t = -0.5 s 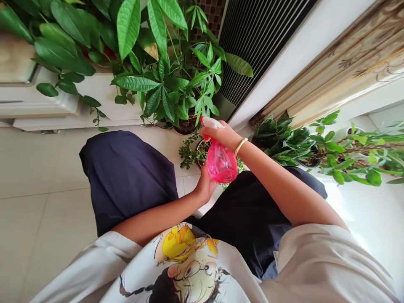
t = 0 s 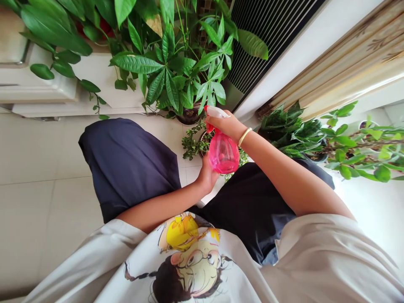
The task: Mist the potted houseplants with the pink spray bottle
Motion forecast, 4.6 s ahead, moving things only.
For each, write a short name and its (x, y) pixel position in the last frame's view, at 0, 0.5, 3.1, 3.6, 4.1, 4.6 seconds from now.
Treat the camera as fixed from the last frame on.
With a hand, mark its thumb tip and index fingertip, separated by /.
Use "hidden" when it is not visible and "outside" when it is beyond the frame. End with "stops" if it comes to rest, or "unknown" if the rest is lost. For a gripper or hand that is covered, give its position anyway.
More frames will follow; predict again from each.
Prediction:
pink spray bottle: (223, 149) (221, 147) (100, 49) (104, 56) (156, 96) (171, 96)
left hand: (209, 149)/(220, 144) (205, 147)/(212, 142) (77, 65)/(88, 60) (84, 75)/(94, 69) (136, 105)/(142, 102) unknown
right hand: (206, 120)/(208, 126) (211, 114)/(212, 121) outside outside (127, 23)/(144, 48) (152, 42)/(163, 57)

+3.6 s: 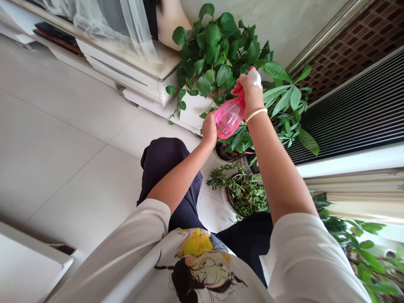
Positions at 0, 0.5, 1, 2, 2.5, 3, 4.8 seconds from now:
pink spray bottle: (232, 112) (244, 143) (248, 145) (237, 143) (237, 141) (236, 139) (271, 180)
left hand: (213, 113)/(220, 113) (225, 139)/(231, 140) unknown
right hand: (241, 75)/(241, 80) (261, 110)/(256, 119) (259, 117)/(258, 125) (241, 114)/(241, 121) (243, 112)/(243, 121) (239, 109)/(239, 117) (283, 153)/(283, 157)

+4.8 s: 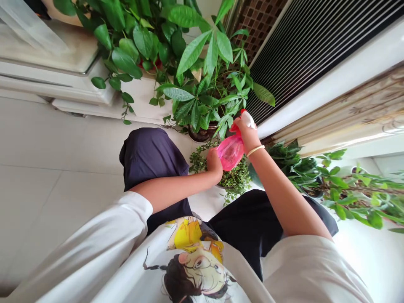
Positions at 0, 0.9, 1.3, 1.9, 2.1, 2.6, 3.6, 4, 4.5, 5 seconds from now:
pink spray bottle: (233, 147) (260, 144) (251, 137) (222, 140) (217, 140) (206, 152) (208, 152) stops
left hand: (213, 151)/(219, 150) (255, 149)/(254, 140) (240, 137)/(241, 134) (234, 115)/(228, 116) (225, 118)/(222, 118) (210, 136)/(210, 136) (213, 132)/(214, 134) stops
right hand: (234, 116)/(237, 120) (275, 107)/(266, 106) (252, 140)/(252, 130) (216, 144)/(223, 132) (211, 140)/(217, 135) (200, 154)/(209, 150) (202, 152)/(211, 148) stops

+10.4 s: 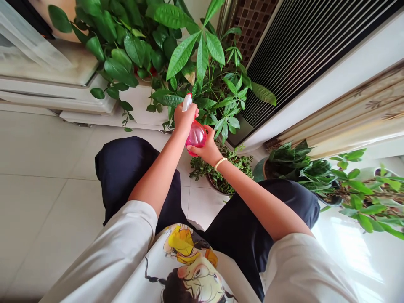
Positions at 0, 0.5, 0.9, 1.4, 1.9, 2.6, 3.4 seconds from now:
pink spray bottle: (195, 130) (193, 130) (191, 130) (184, 134) (172, 135) (173, 145) (175, 148)
right hand: (186, 148)/(201, 125) (189, 147)/(198, 120) (190, 147)/(195, 121) (185, 150)/(187, 124) (173, 125)/(173, 120) (168, 142)/(174, 136) (169, 145)/(176, 140)

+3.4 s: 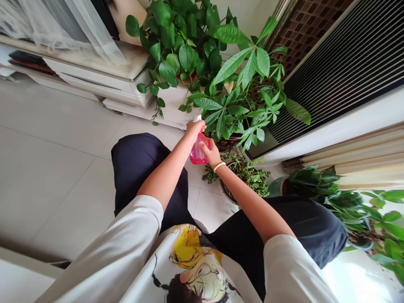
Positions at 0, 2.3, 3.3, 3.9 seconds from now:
pink spray bottle: (200, 146) (243, 132) (185, 138) (150, 155)
left hand: (205, 124)/(203, 123) (235, 131)/(241, 138) (181, 135)/(191, 145) (147, 155)/(153, 159)
right hand: (197, 142)/(202, 140) (239, 132)/(252, 124) (249, 169)/(247, 164) (161, 219)/(154, 210)

